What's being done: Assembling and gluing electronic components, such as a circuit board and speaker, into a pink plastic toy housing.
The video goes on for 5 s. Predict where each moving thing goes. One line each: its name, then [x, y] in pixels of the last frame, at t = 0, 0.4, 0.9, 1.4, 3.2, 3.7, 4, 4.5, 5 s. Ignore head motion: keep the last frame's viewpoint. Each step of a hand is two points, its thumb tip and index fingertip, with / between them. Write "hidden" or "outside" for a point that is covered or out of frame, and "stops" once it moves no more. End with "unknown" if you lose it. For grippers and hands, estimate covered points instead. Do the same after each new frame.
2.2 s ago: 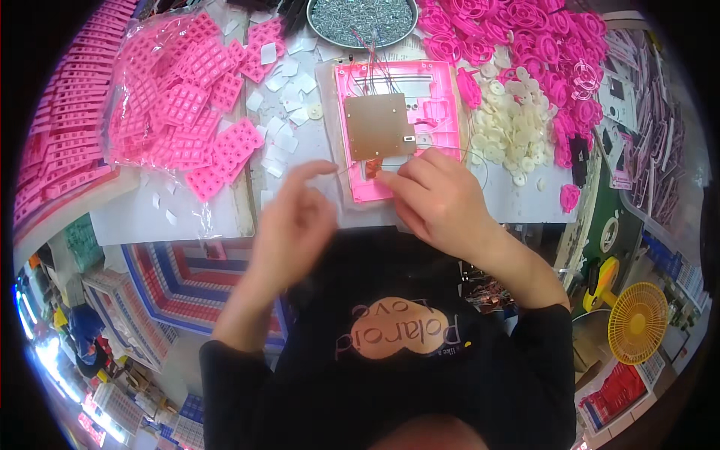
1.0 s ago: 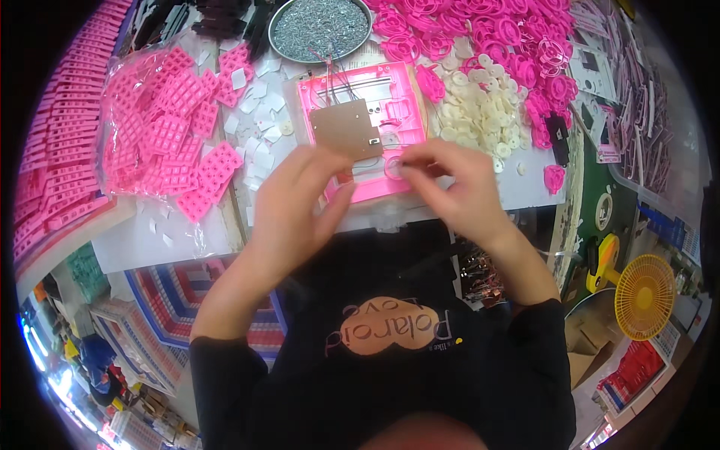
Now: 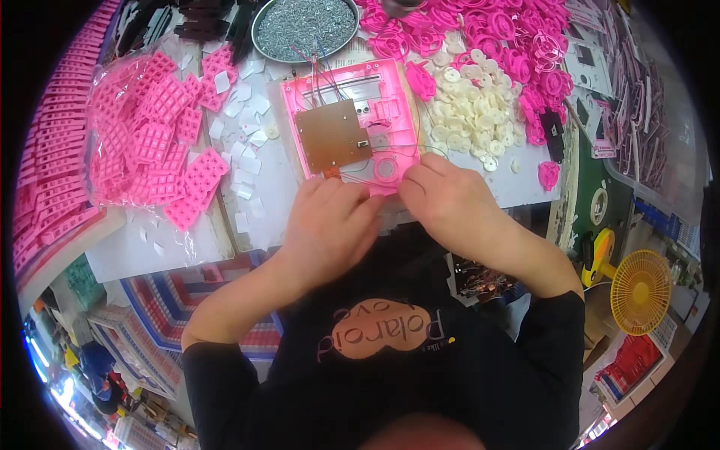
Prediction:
left hand: [370, 222]/[381, 200] [383, 217]/[403, 190] [383, 210]/[398, 188] [325, 80]/[311, 69] [341, 102]/[333, 103] [358, 120]/[360, 110] [352, 99]/[343, 87] [352, 92]/[339, 89] [353, 94]/[345, 91]
right hand: [416, 205]/[415, 199] [419, 193]/[415, 180] [349, 89]/[357, 78] [358, 86]/[365, 89] [374, 133]/[377, 129] [386, 130]/[387, 129] [385, 121]/[381, 113] [371, 107]/[374, 101] [383, 121]/[377, 115]

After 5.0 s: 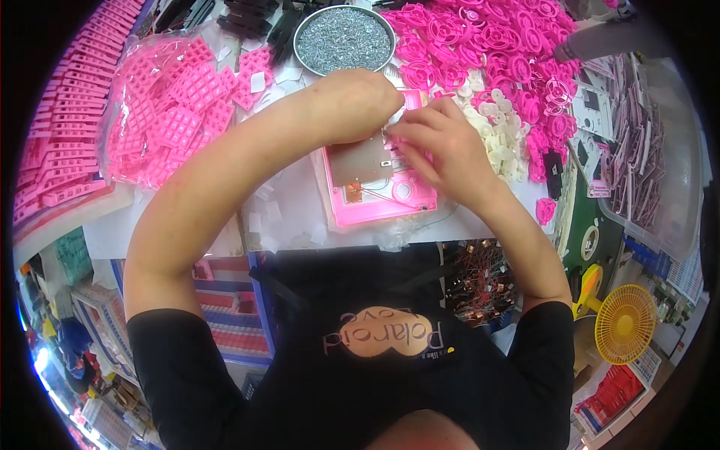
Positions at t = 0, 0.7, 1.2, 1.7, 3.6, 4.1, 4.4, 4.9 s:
black and gray plastic mechanism: hidden hidden hidden hidden hidden hidden outside [380, 127]
left hand: [378, 116]/[370, 112] [368, 93]/[369, 84] [338, 95]/[330, 87] [372, 120]/[366, 110] [352, 121]/[349, 115] [343, 117]/[338, 112] [333, 120]/[331, 116] [342, 127]/[338, 120]
right hand: [404, 146]/[399, 140] [406, 145]/[392, 131] [416, 123]/[403, 110] [405, 130]/[401, 121] [385, 114]/[368, 105] outside outside [385, 143]/[382, 106]

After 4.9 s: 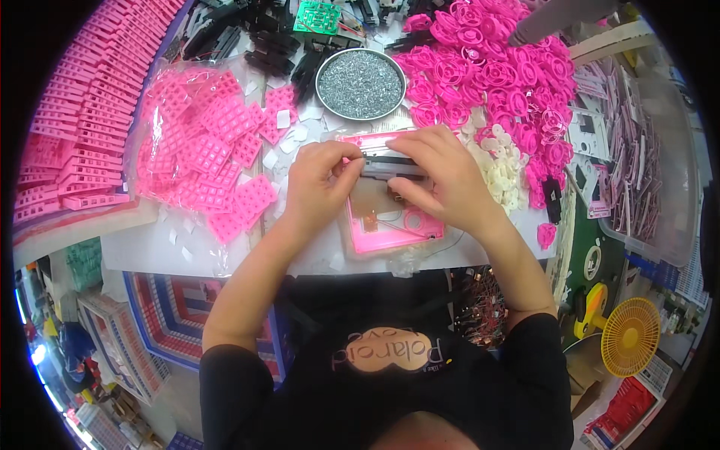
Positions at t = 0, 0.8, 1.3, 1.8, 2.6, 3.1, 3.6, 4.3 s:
black and gray plastic mechanism: [394, 166] [389, 182] [386, 180] [382, 194] [385, 188] stops
left hand: [359, 165]/[356, 159] [358, 171]/[359, 164] [365, 174]/[364, 167] [357, 170]/[354, 165] [364, 179]/[366, 173] stops
right hand: [398, 181]/[396, 147] [402, 184]/[396, 153] [393, 178]/[394, 150] [394, 203]/[381, 163] [393, 196]/[389, 172] stops

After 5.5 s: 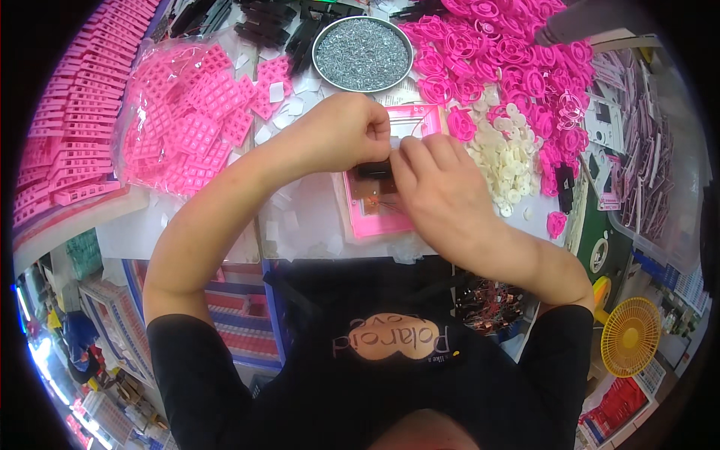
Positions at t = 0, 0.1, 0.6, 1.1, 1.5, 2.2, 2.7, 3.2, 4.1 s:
black and gray plastic mechanism: [380, 169] [383, 172] [400, 161] [400, 161] [400, 161] [392, 163] [379, 165] [370, 171] [383, 125]
gray electric screwdriver: [592, 20] [592, 20] [579, 37] [533, 27] [601, 195] [572, 177] [531, 166] [518, 160] hidden
left hand: [382, 150]/[373, 145] [381, 146]/[373, 138] [363, 62]/[350, 60] [363, 48]/[352, 46] [399, 192]/[399, 181] [373, 183]/[374, 149] [378, 187]/[378, 154] [379, 184]/[376, 158] [376, 176]/[373, 124]
right hand: [409, 186]/[400, 159] [414, 192]/[404, 157] [575, 35]/[565, 2] [474, 32]/outside [536, 195]/[550, 81] [462, 158]/[471, 91] [397, 160]/[408, 111] [383, 174]/[382, 119] [447, 118]/[439, 97]

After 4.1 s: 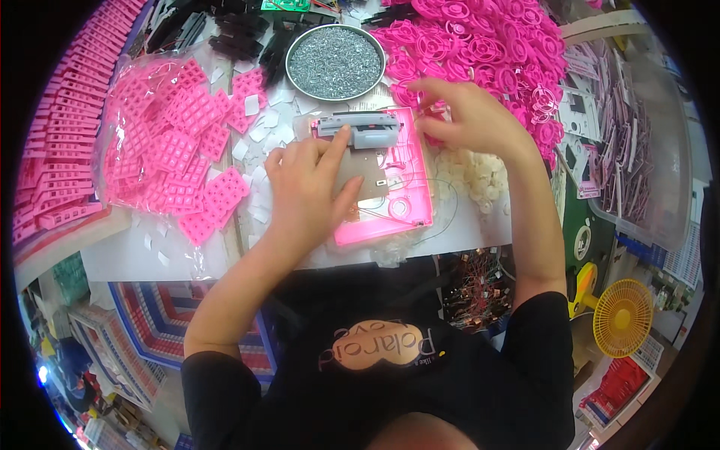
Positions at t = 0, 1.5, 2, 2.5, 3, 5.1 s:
black and gray plastic mechanism: [358, 130] [384, 126] [384, 126] [384, 126] [396, 122] hidden
gray electric screwdriver: hidden hidden [470, 3] [596, 112] [523, 53] [554, 75]
pink plastic wheel knob: [434, 135] [434, 135] [434, 135] [434, 135] [434, 135] [394, 180]
left hand: [354, 182]/[348, 131] [326, 96]/[314, 84] [342, 74]/[326, 79] [384, 156]/[382, 152] [374, 142]/[371, 132] [381, 221]/[389, 189]
right hand: [421, 121]/[413, 100] [493, 2]/outside outside [473, 112]/[470, 48] [417, 62]/[424, 42] [400, 171]/[406, 170]

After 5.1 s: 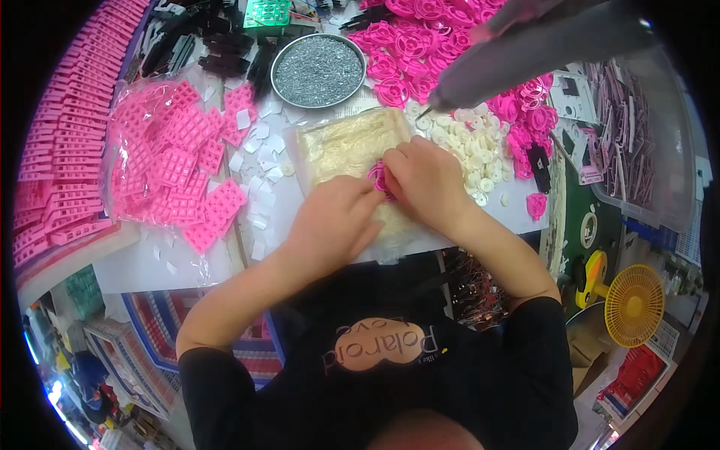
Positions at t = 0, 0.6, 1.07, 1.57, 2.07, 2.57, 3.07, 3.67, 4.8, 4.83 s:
pink front panel with cutouts: hidden hidden hidden [244, 133] [315, 163] [341, 165] [357, 157] [348, 158] [313, 170] [314, 169]
Hello Kitty printed card: hidden hidden hidden hidden hidden [590, 79] [333, 183] [324, 179] [305, 188] [306, 188]
left hand: [372, 221]/[377, 189] [145, 105]/[116, 98] unknown
right hand: [389, 171]/[394, 169] [438, 167]/[438, 157] [438, 148]/[443, 146] [471, 160]/[471, 153] [580, 104]/[591, 102] [596, 130]/[605, 131] [400, 194]/[386, 132] [379, 195]/[369, 140] [360, 224]/[342, 163] [355, 229]/[342, 167]

